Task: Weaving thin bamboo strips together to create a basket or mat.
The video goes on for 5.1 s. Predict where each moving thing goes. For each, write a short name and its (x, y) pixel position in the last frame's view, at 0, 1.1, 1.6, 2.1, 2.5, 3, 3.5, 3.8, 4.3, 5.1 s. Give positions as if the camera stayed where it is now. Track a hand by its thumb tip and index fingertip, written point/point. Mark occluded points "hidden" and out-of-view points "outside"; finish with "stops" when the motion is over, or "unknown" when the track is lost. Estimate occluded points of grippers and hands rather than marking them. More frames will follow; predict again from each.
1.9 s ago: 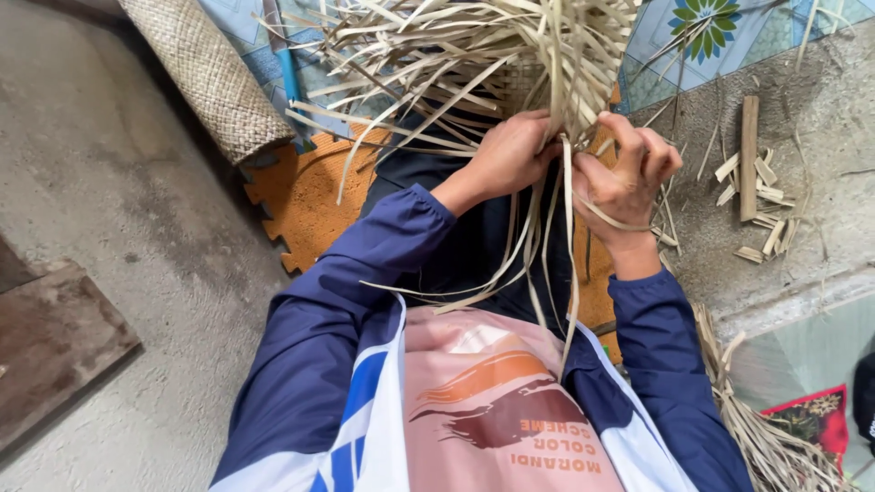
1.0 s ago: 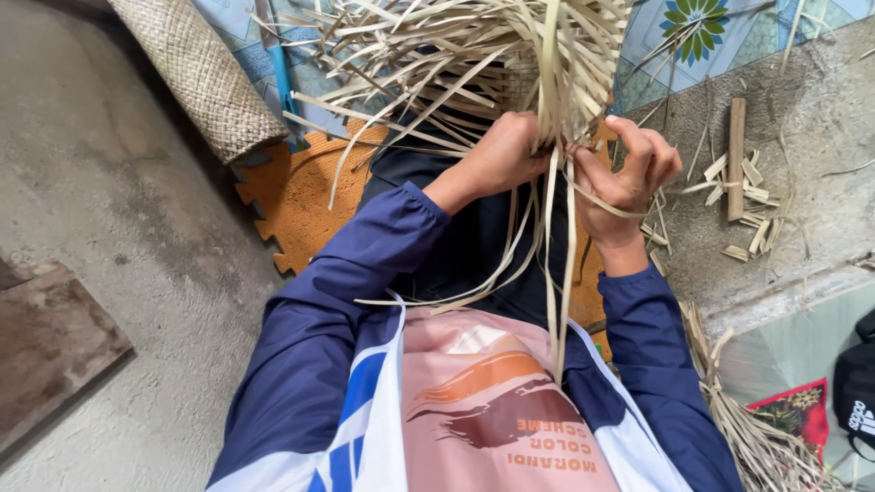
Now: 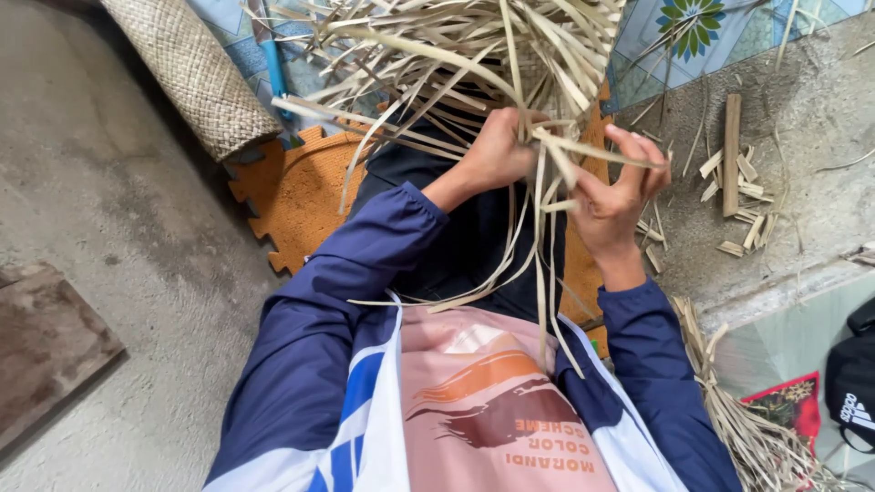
partly woven bamboo strip basket: (520, 61) (523, 70) (522, 71) (530, 78) (530, 81) (534, 87) (533, 84) (536, 86) (526, 95) (505, 84)
left hand: (549, 150)/(557, 139) (552, 145)/(544, 152) (563, 161)/(563, 147) (557, 162)/(547, 163) (560, 160)/(542, 165) (558, 161)/(548, 164) (561, 159)/(529, 138) (556, 180)/(536, 172) (557, 198)/(554, 201) (506, 179)/(500, 173)
right hand: (553, 166)/(562, 160) (579, 164)/(592, 154) (579, 167)/(586, 158) (576, 172)/(584, 156) (579, 168)/(582, 160) (571, 170)/(577, 167) (553, 184)/(565, 173) (584, 177)/(581, 169) (581, 177)/(577, 171) (623, 196)/(617, 204)

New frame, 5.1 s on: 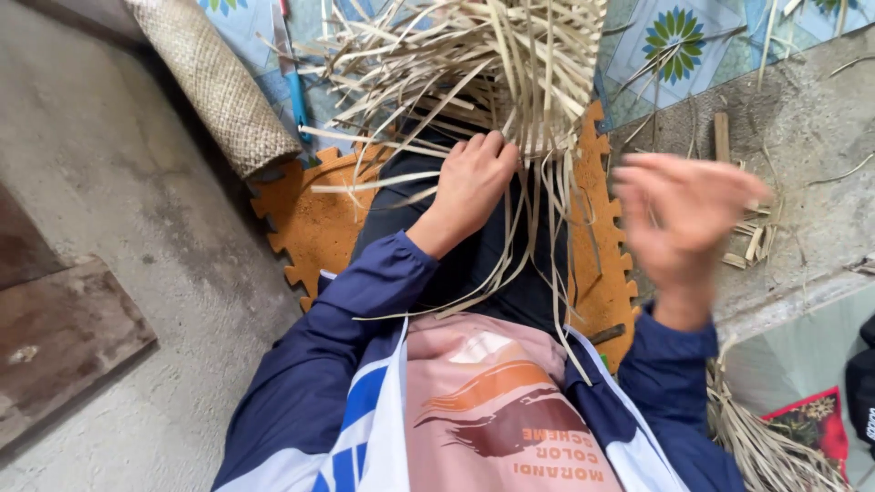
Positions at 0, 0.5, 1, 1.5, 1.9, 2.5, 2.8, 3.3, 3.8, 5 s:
left hand: (512, 164)/(505, 158) (496, 174)/(499, 176) (493, 167)/(499, 164) (499, 162)/(495, 158) (499, 162)/(498, 164) (507, 165)/(494, 162) (507, 149)/(497, 149) (501, 169)/(497, 167) (508, 171)/(501, 169) (508, 155)/(509, 163)
right hand: (625, 171)/(619, 179) (519, 159)/(513, 155) (517, 146)/(520, 150) (507, 151)/(515, 163) (507, 158)/(510, 173) (512, 166)/(513, 174) (493, 308)/(497, 285) (511, 171)/(510, 160) (519, 183)/(512, 177) (524, 174)/(517, 183)

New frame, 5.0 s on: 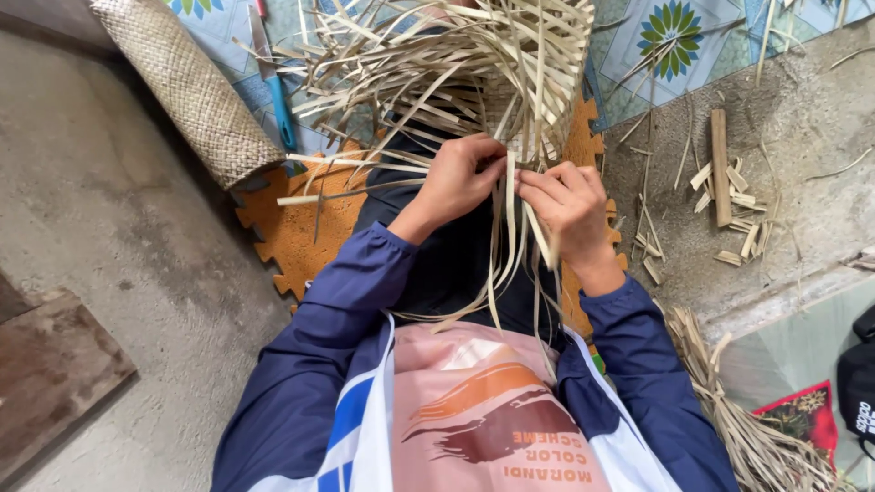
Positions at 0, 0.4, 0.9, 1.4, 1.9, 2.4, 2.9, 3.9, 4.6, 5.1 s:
partly woven bamboo strip basket: (495, 75) (497, 82) (495, 83) (502, 89) (498, 87) (491, 88) (491, 86) (492, 96) stops
left hand: (504, 161)/(505, 169) (503, 171)/(507, 169) (507, 177)/(510, 172) (510, 182)/(507, 170) (512, 185)/(517, 179) (506, 165)/(516, 166) (497, 174)/(507, 170) (506, 191)/(515, 190) (513, 189)/(522, 191) (527, 179)/(513, 189)
right hand: (521, 179)/(515, 189) (527, 182)/(523, 179) (522, 186)/(521, 186) (535, 174)/(532, 182) (526, 169)/(548, 136) (528, 195)/(517, 190) (525, 184)/(519, 178) (527, 146)/(541, 153) (529, 185)/(539, 165) (532, 184)/(539, 182)

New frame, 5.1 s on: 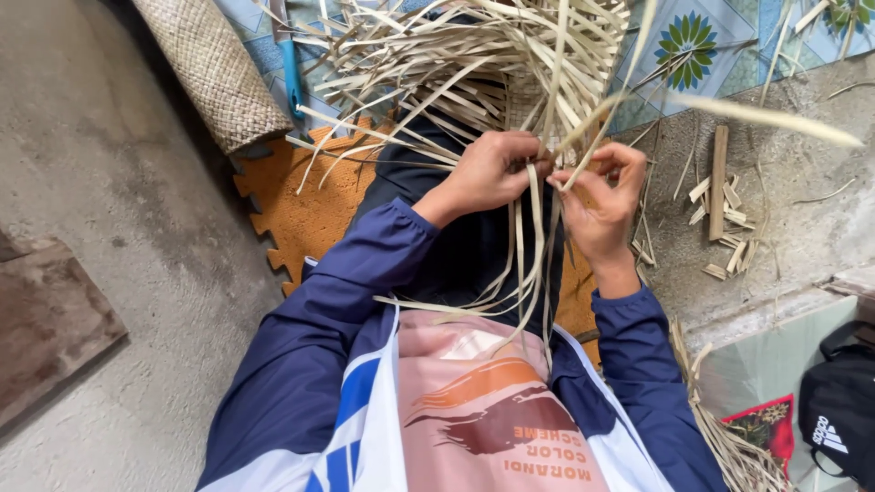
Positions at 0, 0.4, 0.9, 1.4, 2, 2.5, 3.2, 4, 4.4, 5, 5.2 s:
partly woven bamboo strip basket: (526, 75) (528, 73) (524, 73) (522, 68) (517, 55) (514, 51) (513, 51) (511, 46) (512, 45) (492, 74) (493, 89)
left hand: (546, 168)/(529, 176) (538, 166)/(534, 173) (543, 171)/(532, 168) (542, 163)/(540, 172) (545, 168)/(556, 161) (535, 160)/(533, 164) (536, 161)/(528, 171) (543, 163)/(545, 160) (541, 154)/(536, 151) (521, 141)/(520, 149) (522, 155)/(523, 151)
right hand: (548, 173)/(557, 173) (552, 172)/(552, 173) (554, 177)/(557, 173) (552, 175)/(553, 176) (564, 150)/(561, 133) (554, 167)/(555, 170) (560, 167)/(550, 167) (549, 158)/(551, 157) (549, 172)/(562, 158) (463, 263)/(470, 260) (508, 339)/(479, 321)

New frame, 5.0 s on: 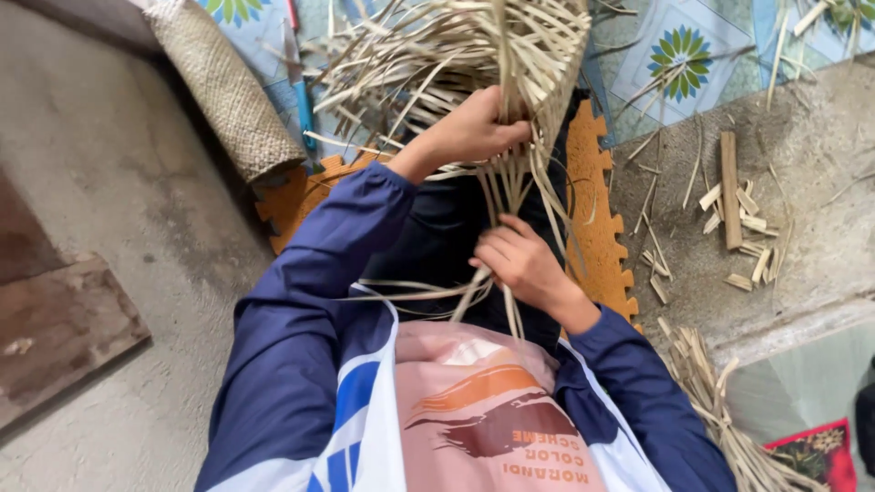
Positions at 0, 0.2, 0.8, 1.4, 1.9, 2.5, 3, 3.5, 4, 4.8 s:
partly woven bamboo strip basket: (489, 68) (494, 85) (506, 118) (513, 125) (502, 96) (476, 54) (477, 46) (474, 27) (476, 25) (483, 35)
left hand: (524, 131)/(524, 139) (528, 146)/(530, 143) (474, 209)/(474, 191) (482, 192)/(477, 195) (505, 148)/(499, 141) (521, 143)/(525, 132) (492, 137)/(498, 130) (461, 132)/(473, 126) (470, 127)/(476, 121) (477, 125)/(474, 125)
right hand: (475, 256)/(481, 253) (524, 333)/(493, 315) (497, 207)/(497, 199) (506, 218)/(499, 193) (665, 125)/(682, 125) (545, 133)/(551, 125) (544, 128)/(555, 119) (492, 119)/(499, 106) (483, 106)/(492, 104) (483, 138)/(488, 142)

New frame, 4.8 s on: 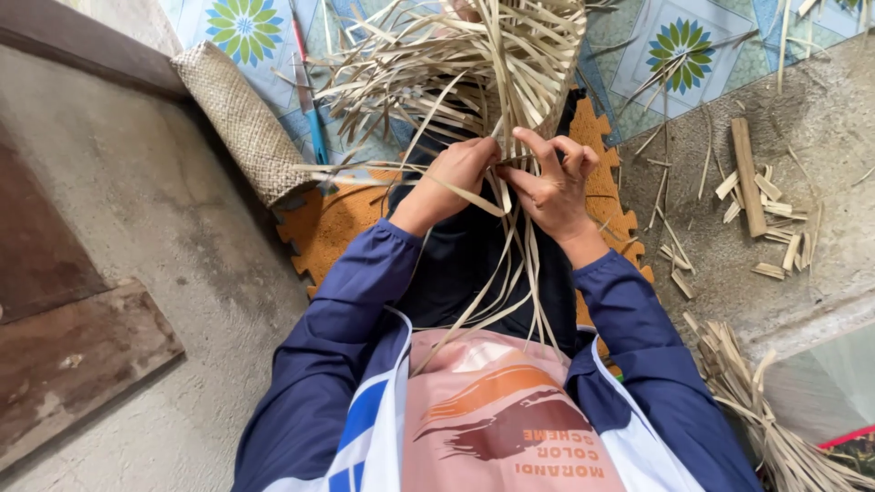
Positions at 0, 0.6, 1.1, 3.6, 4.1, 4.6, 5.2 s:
partly woven bamboo strip basket: (489, 79) (487, 78) (484, 79) hidden hidden (506, 63) (540, 26)

